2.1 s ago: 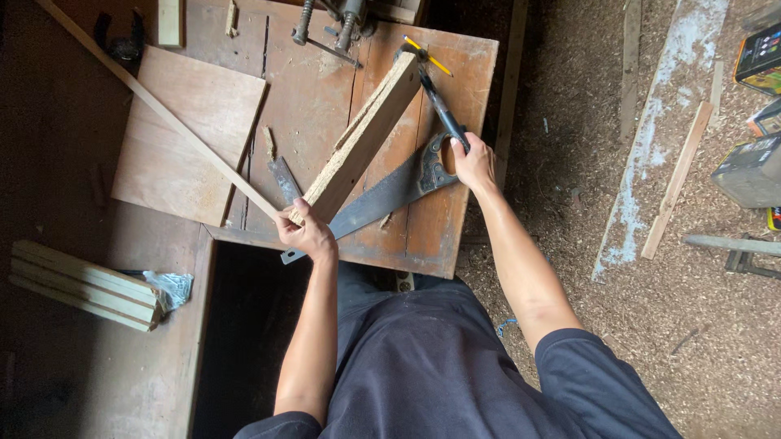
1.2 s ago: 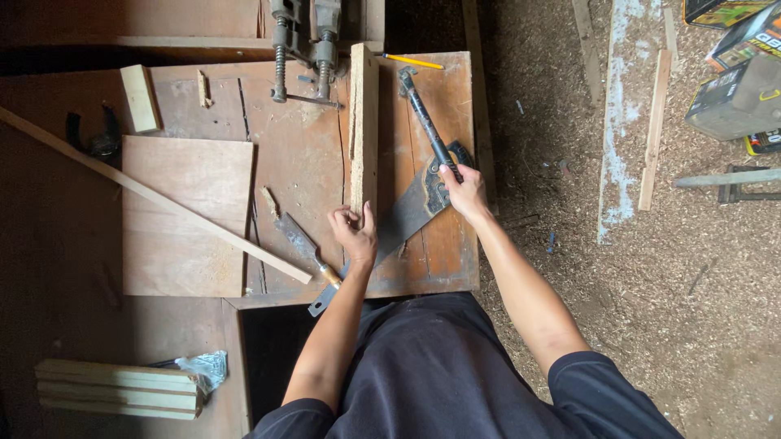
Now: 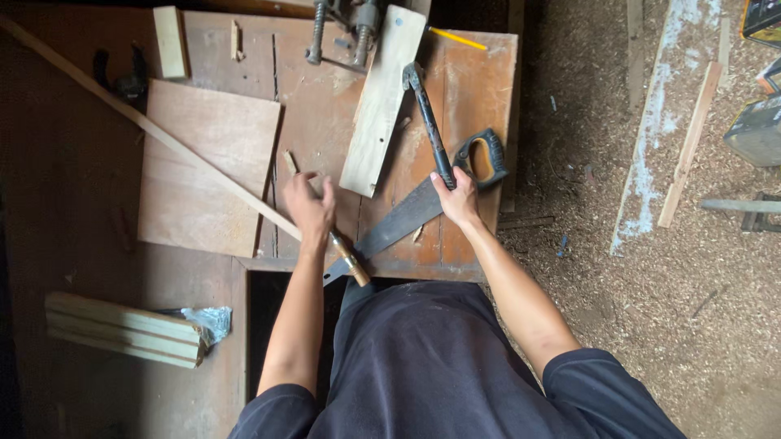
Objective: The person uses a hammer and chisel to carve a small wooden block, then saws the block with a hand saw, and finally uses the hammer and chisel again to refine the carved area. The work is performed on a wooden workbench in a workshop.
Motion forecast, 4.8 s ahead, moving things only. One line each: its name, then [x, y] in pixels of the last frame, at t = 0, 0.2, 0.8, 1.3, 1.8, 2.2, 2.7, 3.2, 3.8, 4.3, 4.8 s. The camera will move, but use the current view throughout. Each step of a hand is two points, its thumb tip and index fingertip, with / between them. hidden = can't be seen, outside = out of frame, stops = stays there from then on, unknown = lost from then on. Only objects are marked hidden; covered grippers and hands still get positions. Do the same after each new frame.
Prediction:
claw hammer with black handle: [430, 124] [421, 135] [433, 139] [436, 138] [434, 136] [429, 146] [425, 148] [423, 152] [431, 170] [448, 186] [458, 203]
chisel with wooden handle: [336, 240] [336, 240] [336, 240] [336, 240] [336, 240] [336, 240] [328, 245] [336, 230] [369, 211] [380, 237] [394, 251]
left hand: [330, 180]/[314, 176] [371, 177]/[341, 164] [378, 189]/[357, 185] [397, 174]/[372, 166] [301, 170]/[272, 176] [345, 223]/[313, 216] [348, 230]/[321, 224] [354, 218]/[340, 205] [379, 212]/[381, 193] [363, 235]/[368, 195] [394, 227]/[388, 224]
right hand: [434, 176]/[446, 184] [428, 183]/[437, 188] [438, 186]/[448, 193] [439, 185]/[450, 194] [436, 187]/[445, 195] [430, 193]/[438, 203] [431, 200]/[440, 207] [430, 203]/[438, 209] [424, 223]/[429, 233] [443, 239]/[448, 250] [463, 260]/[467, 264]

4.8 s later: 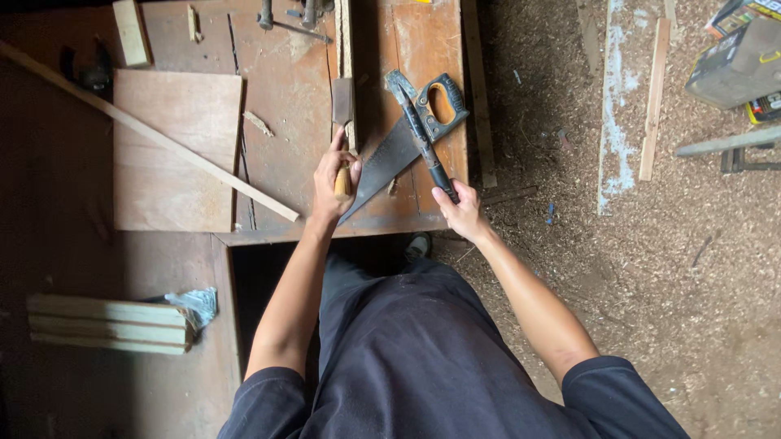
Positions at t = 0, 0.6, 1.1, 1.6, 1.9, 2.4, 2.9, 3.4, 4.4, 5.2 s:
claw hammer with black handle: [421, 137] [394, 169] [410, 196] [383, 243] [400, 210] [382, 245] [388, 247] [386, 257] [382, 233] [397, 154]
chisel with wooden handle: [343, 137] [339, 138] [340, 139] [340, 142] [337, 135] [342, 140] [342, 139] [339, 138] [336, 135] [244, 147]
left hand: [359, 162]/[354, 160] [354, 165]/[348, 162] [353, 171]/[349, 165] [354, 170]/[348, 162] [353, 170]/[350, 156] [356, 170]/[350, 160] [355, 172]/[353, 160] [354, 170]/[351, 162] [348, 170]/[344, 164] [204, 135]/[217, 150]
right hand: [434, 192]/[440, 199] [410, 222]/[403, 206] [429, 234]/[440, 229] [416, 252]/[437, 240] [429, 232]/[448, 229] [411, 251]/[435, 240] [416, 256]/[437, 246] [413, 255]/[437, 243] [409, 244]/[431, 238] [404, 188]/[408, 204]

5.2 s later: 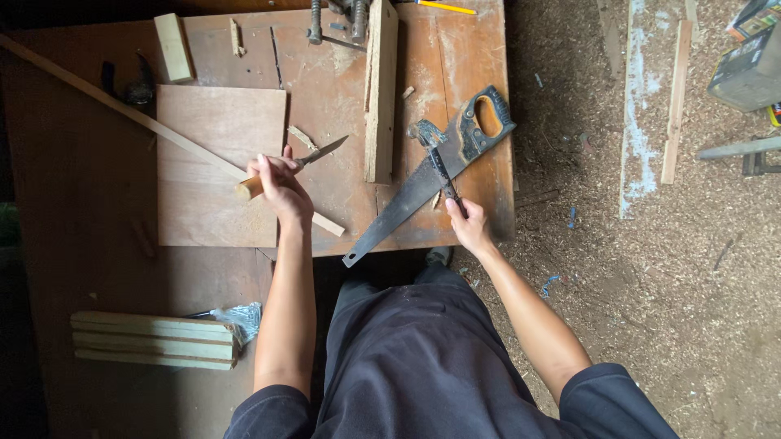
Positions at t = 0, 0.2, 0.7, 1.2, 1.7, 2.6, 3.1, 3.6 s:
claw hammer with black handle: [441, 168] [434, 166] [416, 143] [428, 156] [422, 168] [426, 177] [418, 152] [374, 112]
pale wooden block with split edge: [381, 90] [381, 90] [398, 91] [398, 101] [389, 111] [391, 124] [334, 118] [268, 184]
chisel with wooden handle: [293, 166] [302, 162] [343, 157] [320, 162] [341, 183] [313, 163] stops
left hand: [259, 157]/[270, 171] [288, 143]/[295, 160] [330, 139]/[334, 158] [307, 145]/[312, 166] [359, 173]/[338, 180] [363, 211]/[367, 171] [295, 156]/[290, 143] [170, 182]/[189, 177]
right hand: [448, 202]/[451, 217] [440, 201]/[443, 214] [389, 187]/[411, 182] [401, 189]/[416, 191] [398, 195]/[412, 200] [399, 202]/[414, 202] [416, 174]/[412, 187] [390, 145]/[391, 139]

